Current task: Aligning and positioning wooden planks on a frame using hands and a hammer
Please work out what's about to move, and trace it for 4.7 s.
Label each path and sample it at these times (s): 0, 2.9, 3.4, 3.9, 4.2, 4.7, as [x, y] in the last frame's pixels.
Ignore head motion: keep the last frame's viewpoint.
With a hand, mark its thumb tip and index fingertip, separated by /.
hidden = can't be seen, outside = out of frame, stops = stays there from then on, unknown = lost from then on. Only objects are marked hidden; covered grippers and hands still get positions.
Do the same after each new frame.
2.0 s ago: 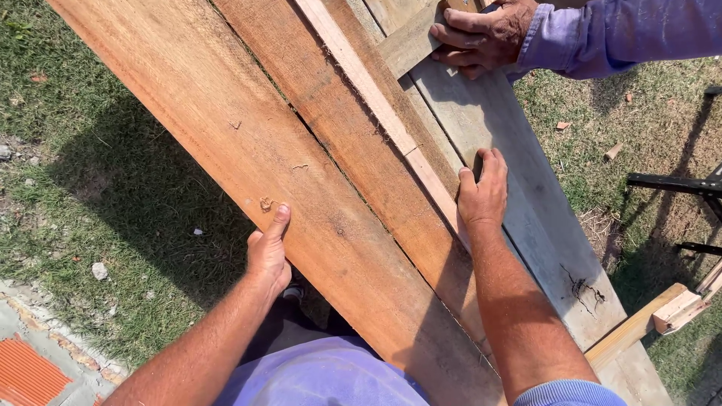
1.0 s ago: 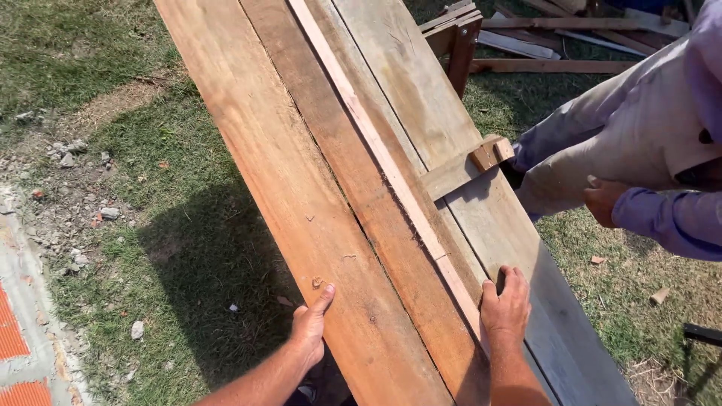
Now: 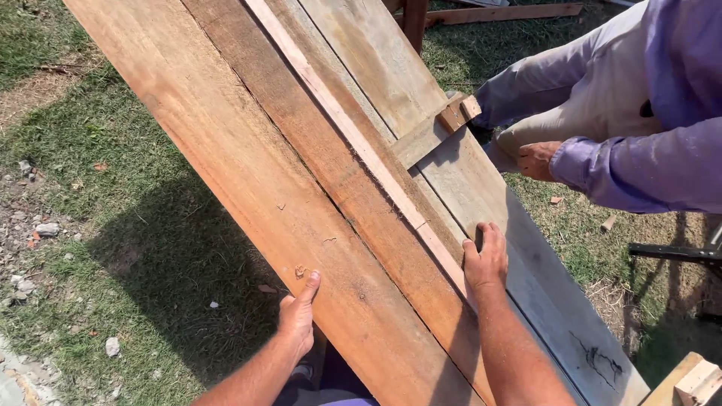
right hand: [468, 242]/[478, 225] [471, 244]/[471, 242] [435, 239]/[461, 234] [408, 239]/[457, 234] [413, 236]/[462, 232] [397, 251]/[461, 236]

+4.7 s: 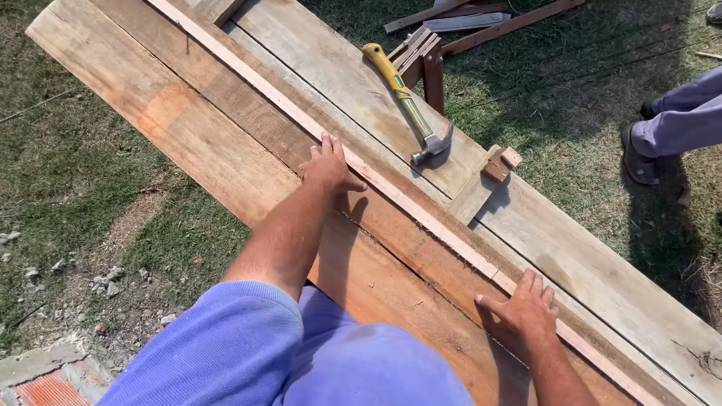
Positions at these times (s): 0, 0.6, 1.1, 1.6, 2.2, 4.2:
left hand: [368, 190]/[334, 136] [334, 192]/[332, 136] [320, 188]/[320, 133] [299, 172]/[307, 146] [304, 171]/[311, 149] [394, 160]/[393, 124]
right hand: [476, 297]/[533, 270] [470, 290]/[529, 266] [468, 293]/[527, 264] [469, 295]/[528, 266] [470, 295]/[529, 266] [490, 279]/[525, 263]

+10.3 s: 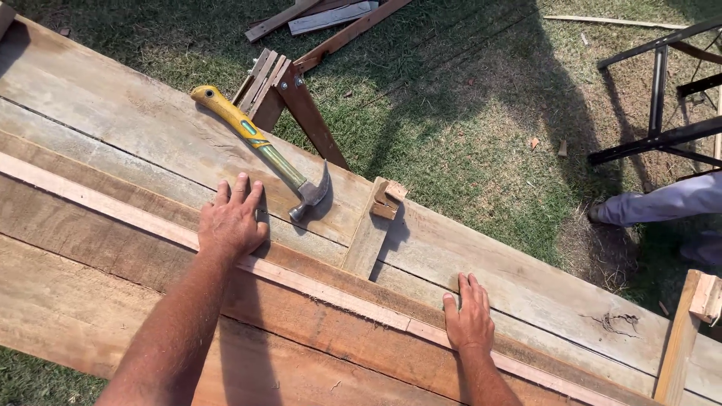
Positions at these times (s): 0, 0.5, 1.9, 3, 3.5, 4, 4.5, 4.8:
left hand: [260, 225]/[258, 184] [259, 225]/[257, 183] [257, 226]/[254, 186] [257, 224]/[253, 182] [258, 225]/[254, 183] [260, 225]/[259, 187] [274, 219]/[267, 180] [273, 221]/[265, 181]
right hand: [449, 297]/[461, 275] [447, 296]/[461, 274] [446, 297]/[459, 275] [443, 296]/[458, 274] [444, 297]/[458, 275] [446, 297]/[459, 276] [456, 288]/[467, 268] [452, 282]/[469, 262]

